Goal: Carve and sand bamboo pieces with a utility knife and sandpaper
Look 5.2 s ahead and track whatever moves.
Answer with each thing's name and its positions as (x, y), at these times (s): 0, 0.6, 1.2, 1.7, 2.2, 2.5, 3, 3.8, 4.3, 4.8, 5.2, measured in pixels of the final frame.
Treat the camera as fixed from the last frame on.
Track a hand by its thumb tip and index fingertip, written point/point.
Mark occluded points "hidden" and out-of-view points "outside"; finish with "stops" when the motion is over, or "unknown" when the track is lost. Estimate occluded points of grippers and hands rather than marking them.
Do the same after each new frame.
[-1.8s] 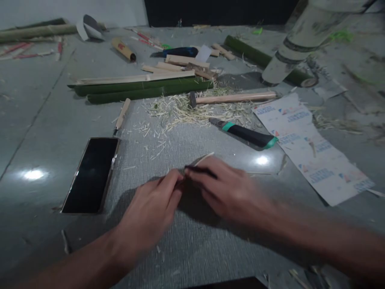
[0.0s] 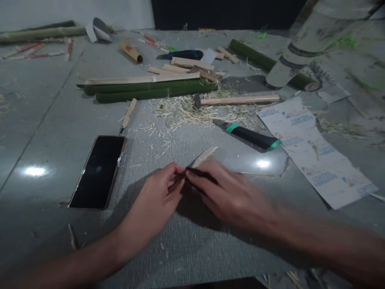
carved pale bamboo piece: (195, 165) (188, 172) (196, 170) (206, 163) (185, 162) (186, 164) (188, 171) (191, 178) (189, 173) stops
dark red sandpaper sheet: (202, 175) (217, 152) (240, 144) (247, 154) (252, 153) (250, 151) (242, 149) (234, 146) (234, 149) (223, 151) (219, 152)
left hand: (189, 179)/(191, 183) (188, 179)/(191, 181) (181, 187)/(190, 174) (173, 189)/(201, 166) (171, 177)/(178, 159) (177, 180)/(181, 163) (180, 181)/(189, 169) (181, 184)/(193, 177) (179, 182)/(190, 174) (179, 181)/(191, 174) (181, 180)/(189, 180)
right hand: (204, 176)/(190, 167) (209, 172)/(194, 161) (234, 145)/(218, 138) (235, 149)/(220, 147) (250, 144)/(236, 147) (247, 149)/(232, 144) (228, 154)/(217, 141) (233, 148)/(221, 142) (232, 139)/(230, 155) (217, 167)/(206, 154) (214, 172)/(201, 160)

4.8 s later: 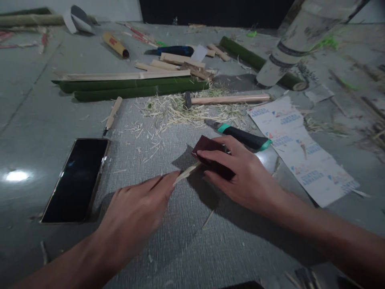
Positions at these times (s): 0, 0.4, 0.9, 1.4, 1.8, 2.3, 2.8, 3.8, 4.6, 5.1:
carved pale bamboo piece: (180, 177) (181, 175) (182, 176) (180, 178) (176, 181) (174, 182) (174, 183) (183, 175) (183, 177) (186, 174)
dark red sandpaper sheet: (214, 153) (210, 155) (204, 155) (198, 161) (205, 152) (200, 157) (204, 155) (200, 163) (202, 158) (215, 143)
left hand: (168, 187)/(181, 178) (170, 186)/(179, 184) (170, 186)/(179, 182) (171, 187)/(178, 184) (171, 187)/(169, 191) (170, 186)/(168, 188) (168, 187)/(166, 186) (168, 191)/(176, 187) (167, 192)/(174, 191) (167, 192)/(172, 191)
right hand: (208, 170)/(196, 156) (204, 176)/(191, 163) (203, 174)/(190, 161) (203, 174)/(187, 164) (200, 167)/(189, 158) (200, 175)/(186, 166) (200, 176)/(185, 168) (205, 170)/(190, 161) (208, 167)/(195, 161) (209, 169)/(195, 162)

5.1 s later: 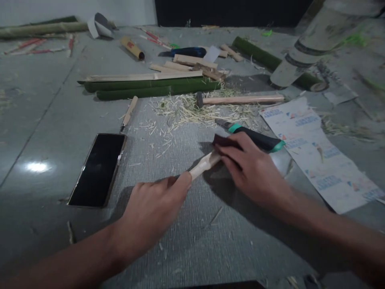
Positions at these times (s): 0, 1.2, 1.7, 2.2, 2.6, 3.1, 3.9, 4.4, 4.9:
carved pale bamboo piece: (195, 172) (190, 174) (189, 174) (189, 174) (188, 173) (183, 170) (174, 173) stops
dark red sandpaper sheet: (226, 143) (219, 151) (228, 142) (231, 142) (239, 135) (237, 154) (211, 197) (214, 183) (220, 196)
left hand: (176, 188)/(181, 188) (177, 185)/(176, 184) (174, 185)/(174, 185) (174, 184)/(174, 185) (174, 185)/(176, 180) (174, 176)/(176, 173) (188, 190)/(199, 177) (180, 170)/(178, 158) (181, 177)/(197, 169)
right hand: (218, 167)/(205, 161) (215, 170)/(202, 161) (223, 161)/(209, 154) (229, 159)/(213, 151) (236, 146)/(224, 142) (240, 141)/(219, 137) (212, 184)/(210, 194) (249, 273)/(211, 153) (225, 191)/(215, 181)

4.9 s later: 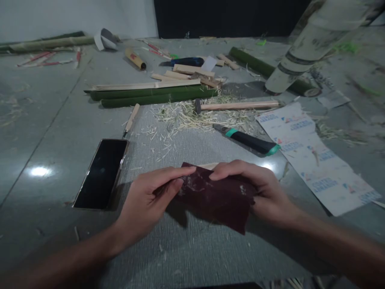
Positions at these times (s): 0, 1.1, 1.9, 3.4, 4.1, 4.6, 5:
dark red sandpaper sheet: (217, 197) (215, 191) (215, 193) (221, 187) (217, 184) (210, 197) (210, 203)
left hand: (181, 179)/(196, 171) (189, 193)/(191, 160) (187, 197)/(191, 163) (171, 200)/(179, 212) (177, 188)/(185, 159) (180, 192)/(184, 158) (176, 186)/(182, 163)
right hand: (221, 192)/(211, 182) (219, 186)/(213, 183) (218, 192)/(213, 187) (221, 182)/(218, 179) (232, 181)/(212, 181) (223, 190)/(206, 196) (221, 194)/(201, 201)

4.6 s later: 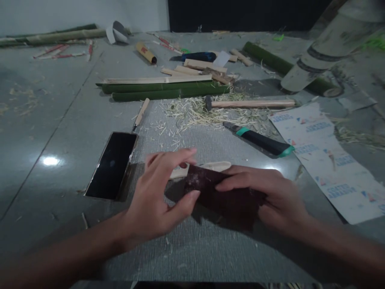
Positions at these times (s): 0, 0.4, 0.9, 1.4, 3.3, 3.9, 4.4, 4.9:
carved pale bamboo piece: (183, 170) (183, 170) (183, 170) (183, 170) (200, 169) (194, 163) (182, 155) (182, 153)
dark red sandpaper sheet: (223, 195) (221, 200) (221, 200) (227, 179) hidden (282, 153) (276, 153) hidden
left hand: (191, 188)/(199, 153) (186, 182)/(195, 159) (179, 177)/(193, 158) (184, 183)/(203, 163) (195, 182)/(203, 168) (194, 172)/(195, 179) (169, 163)/(187, 149) (181, 163)/(190, 143)
right hand: (234, 189)/(218, 194) (232, 193)/(213, 199) (232, 192)/(216, 198) (249, 186)/(222, 179) unknown

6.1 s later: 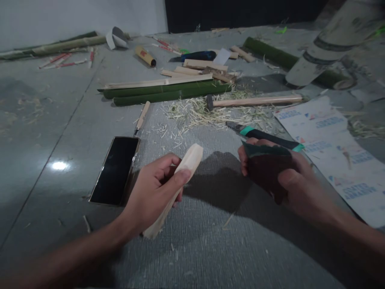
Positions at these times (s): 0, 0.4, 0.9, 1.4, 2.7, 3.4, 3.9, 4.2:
carved pale bamboo piece: (174, 191) (192, 182) (194, 194) (192, 190) (203, 188) (187, 207) (190, 198) (189, 199)
dark red sandpaper sheet: (268, 167) (259, 168) (265, 164) (267, 161) (239, 162) (231, 161) (222, 175) (223, 173)
left hand: (191, 169)/(185, 181) (199, 184)/(189, 195) (206, 187)/(194, 198) (203, 186)/(195, 197) (210, 186)/(203, 202) (206, 184)/(207, 180) stops
right hand: (271, 167)/(246, 164) (249, 196)/(251, 174) (274, 185)/(246, 168) (305, 153)/(245, 160) (231, 181)/(236, 175) (232, 175)/(224, 170) (225, 187)/(213, 179) (228, 181)/(216, 174)

